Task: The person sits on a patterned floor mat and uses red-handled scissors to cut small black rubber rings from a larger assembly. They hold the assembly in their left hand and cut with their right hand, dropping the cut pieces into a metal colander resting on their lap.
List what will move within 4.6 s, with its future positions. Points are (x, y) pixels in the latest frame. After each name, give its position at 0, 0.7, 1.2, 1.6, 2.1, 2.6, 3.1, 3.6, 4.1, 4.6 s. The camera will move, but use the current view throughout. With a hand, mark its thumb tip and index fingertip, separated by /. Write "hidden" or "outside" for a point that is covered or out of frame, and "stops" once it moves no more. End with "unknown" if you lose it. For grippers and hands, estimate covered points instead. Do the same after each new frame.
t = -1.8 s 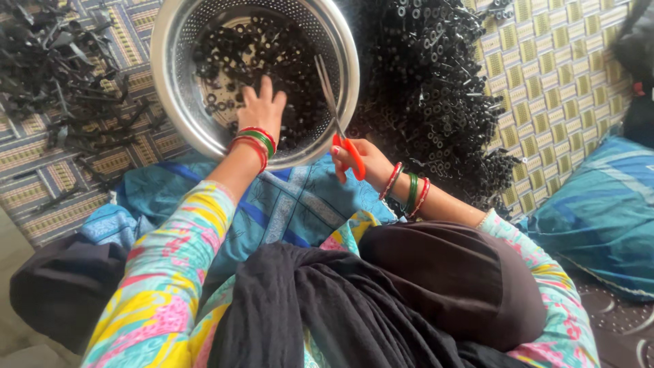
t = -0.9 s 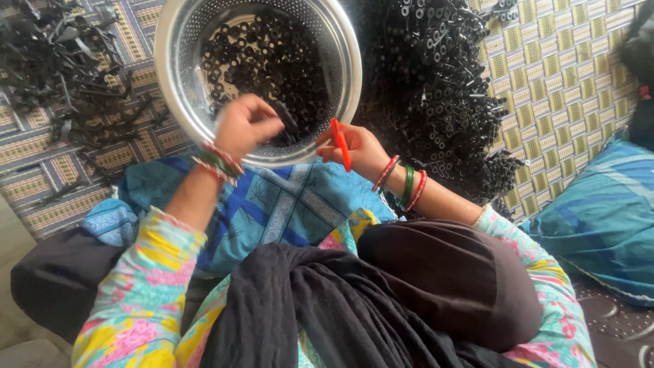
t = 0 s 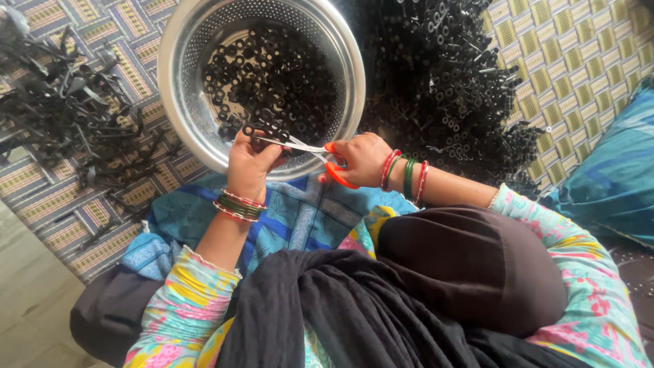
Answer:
red-handled scissors: (317, 152) (314, 158) (319, 157) (318, 152) (316, 159) (319, 153) (325, 136) (322, 125) (317, 150) (317, 155)
black rubber ring sprig: (268, 133) (278, 154) (280, 159) (271, 133) (280, 149) (301, 162) hidden hidden hidden hidden
black rubber ring sprig: hidden hidden hidden hidden hidden hidden hidden hidden (265, 142) (279, 143)
left hand: (283, 137)/(274, 124) (297, 156)/(288, 137) (295, 163)/(296, 154) (276, 135)/(273, 130) (288, 145)/(282, 138) (299, 151)/(294, 145) (127, 118)/(168, 100) (252, 117)/(252, 114) (272, 140)/(265, 133) (294, 144)/(284, 130)
right hand: (324, 173)/(332, 155) (324, 176)/(337, 169) (323, 177)/(339, 174) (323, 179)/(327, 160) (322, 186)/(342, 178) (321, 177)/(335, 180) (325, 161)/(335, 173) (322, 155)/(328, 164) (323, 179)/(330, 156) (326, 180)/(339, 163)

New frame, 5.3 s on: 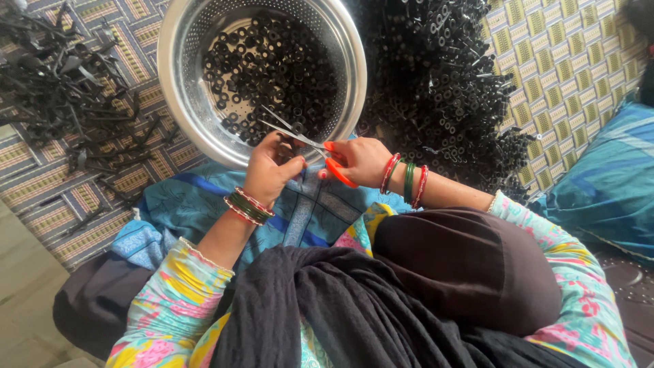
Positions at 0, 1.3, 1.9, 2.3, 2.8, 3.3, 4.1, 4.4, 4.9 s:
red-handled scissors: (317, 146) (322, 142) (337, 116) (337, 117) (331, 115) (326, 100) (318, 148) (312, 145) (313, 147)
black rubber ring sprig: (288, 148) (254, 123) hidden hidden hidden hidden hidden hidden hidden
black rubber ring sprig: hidden hidden hidden hidden (255, 117) (302, 141) (254, 125) (270, 138) (278, 142)
left hand: (307, 154)/(305, 137) (230, 105)/(227, 105) (274, 79)/(276, 76) (241, 100)/(242, 90) (270, 127)/(258, 96) (309, 153)/(316, 86) (273, 123)/(264, 112) (291, 133)/(282, 118) (298, 146)/(290, 128)
right hand: (321, 175)/(327, 150) (326, 170)/(333, 163) (337, 143)/(332, 149) (335, 144)/(336, 154) (327, 145)/(328, 150) (310, 131)/(310, 135) (324, 170)/(333, 153) (317, 172)/(327, 144) (317, 172)/(323, 150)

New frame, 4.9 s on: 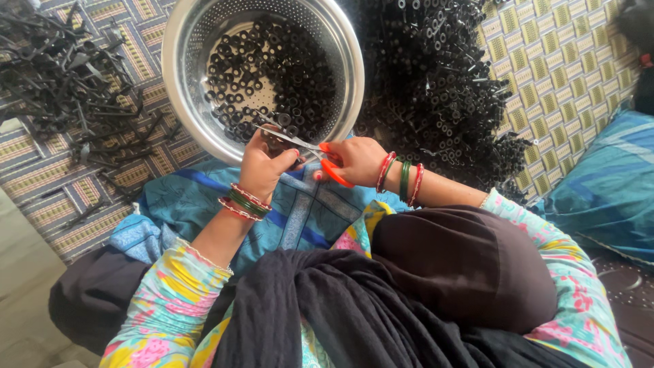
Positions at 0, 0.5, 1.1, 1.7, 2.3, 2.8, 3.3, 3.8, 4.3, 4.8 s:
red-handled scissors: (313, 148) (314, 146) (316, 146) (314, 154) (314, 152) (360, 108) (372, 108) (360, 120) (319, 130) (389, 73)
black rubber ring sprig: (278, 141) (283, 148) (261, 116) (270, 131) (290, 150) hidden hidden hidden hidden hidden
left hand: (298, 145)/(290, 127) (306, 152)/(303, 134) (266, 117)/(264, 107) (288, 132)/(280, 128) (295, 140)/(290, 128) (324, 126)/(336, 100) (238, 97)/(241, 68) (315, 96)/(305, 20) (343, 125)/(350, 130) (411, 60)/(426, 42)
right hand: (316, 172)/(323, 151) (316, 174)/(322, 147) (317, 172)/(329, 167) (319, 181)/(334, 173) (317, 179)/(332, 176) (349, 120)/(348, 142) (367, 127)/(361, 149) (346, 134)/(348, 152) (315, 170)/(318, 164) (438, 108)/(505, 34)

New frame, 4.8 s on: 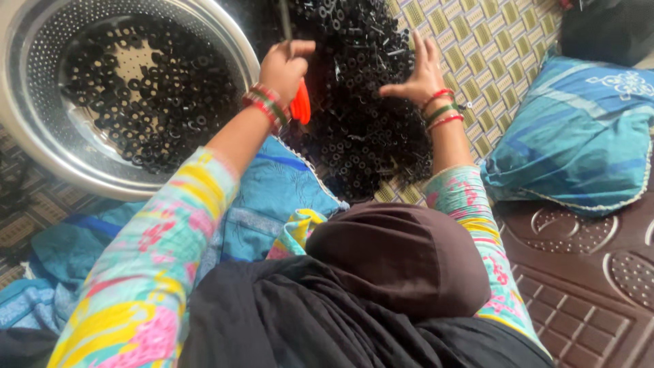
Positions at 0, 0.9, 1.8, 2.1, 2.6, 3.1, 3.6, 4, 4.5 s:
red-handled scissors: (291, 63) (323, 79) (132, 120) (96, 114) (298, 114) (306, 107) (97, 165) (75, 200) (187, 152)
large bunch of black rubber ring sprigs: (363, 66) (353, 41) (143, 91) (155, 102) (155, 102) (155, 102) hidden hidden hidden
small handful of black rubber ring sprigs: hidden hidden hidden hidden (322, 112) (321, 98) (155, 116) hidden hidden
left hand: (310, 46)/(323, 23) (341, 58)/outside (148, 100)/(108, 28) (113, 89)/(105, 28) (306, 101)/(321, 70) (316, 92)/(327, 52) (92, 114)/(83, 75) (29, 148)/(62, 121) (157, 89)/(182, 70)
right hand: (359, 91)/outside (320, 89)/(338, 17) (126, 134)/(75, 10) (179, 109)/(143, 46) (315, 151)/(314, 60) (308, 104)/(301, 85) (216, 129)/(216, 116) (152, 157)/(142, 148) (184, 193)/(185, 190)

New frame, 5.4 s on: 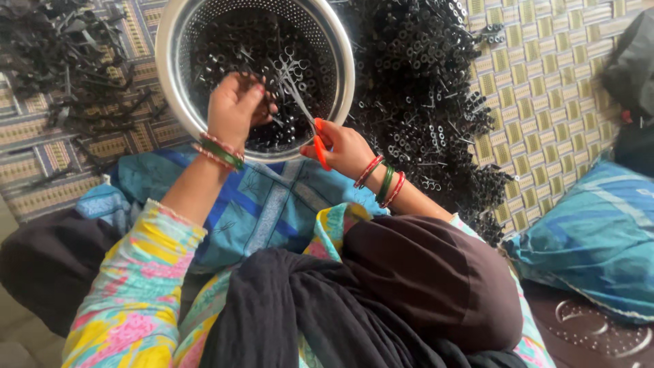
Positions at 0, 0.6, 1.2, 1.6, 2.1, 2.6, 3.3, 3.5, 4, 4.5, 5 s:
red-handled scissors: (309, 118) (305, 138) (302, 147) (302, 147) (309, 140) (302, 150) (304, 146) (305, 141) (316, 136) stops
black rubber ring sprig: (257, 94) (269, 119) (264, 125) (271, 135) (261, 131) (272, 126) (289, 138) (293, 146) hidden hidden hidden
black rubber ring sprig: hidden hidden hidden hidden hidden hidden hidden hidden hidden (215, 71) (243, 106)
left hand: (265, 77)/(265, 72) (277, 124)/(268, 104) (281, 127)/(273, 110) (288, 141)/(282, 125) (276, 134)/(281, 126) (276, 124)/(272, 117) (287, 136)/(280, 129) (291, 142)/(286, 135) (126, 36)/(144, 26) (219, 85)/(229, 70) (235, 107)/(236, 88)
right hand: (301, 152)/(319, 144) (307, 166)/(323, 154) (302, 170)/(311, 151) (304, 170)/(312, 156) (303, 165)/(318, 170) (302, 178)/(309, 155) (305, 174)/(318, 177) (307, 168)/(307, 172) (313, 164)/(319, 175) (312, 163)/(315, 173) (310, 164)/(315, 170)

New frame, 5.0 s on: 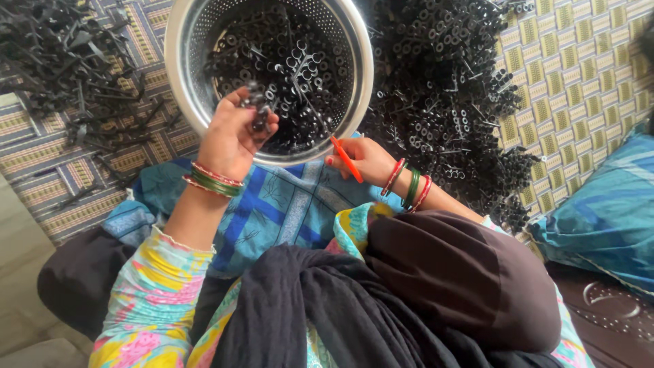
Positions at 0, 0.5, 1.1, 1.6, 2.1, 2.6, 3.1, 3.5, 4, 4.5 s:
red-handled scissors: (328, 131) (320, 143) (318, 146) (318, 144) (320, 142) (321, 146) (320, 140) (331, 130) (336, 128) (323, 142)
black rubber ring sprig: (256, 106) (277, 125) (287, 138) (289, 139) (277, 104) (293, 128) (309, 151) hidden hidden hidden
black rubber ring sprig: hidden hidden hidden hidden hidden hidden hidden hidden (231, 87) (272, 109)
left hand: (249, 109)/(248, 87) (292, 131)/(282, 119) (302, 146)/(297, 127) (301, 152)/(302, 138) (282, 121)/(277, 114) (294, 137)/(290, 126) (306, 154)/(302, 132) (162, 68)/(172, 61) (235, 95)/(233, 89) (283, 129)/(273, 107)
right hand: (328, 160)/(332, 166) (324, 175)/(334, 149) (321, 173)/(332, 156) (321, 172)/(336, 163) (326, 176)/(333, 156) (323, 176)/(338, 169) (326, 172)/(332, 173) (329, 158)/(336, 170) (331, 158)/(340, 168) (326, 174)/(340, 150)

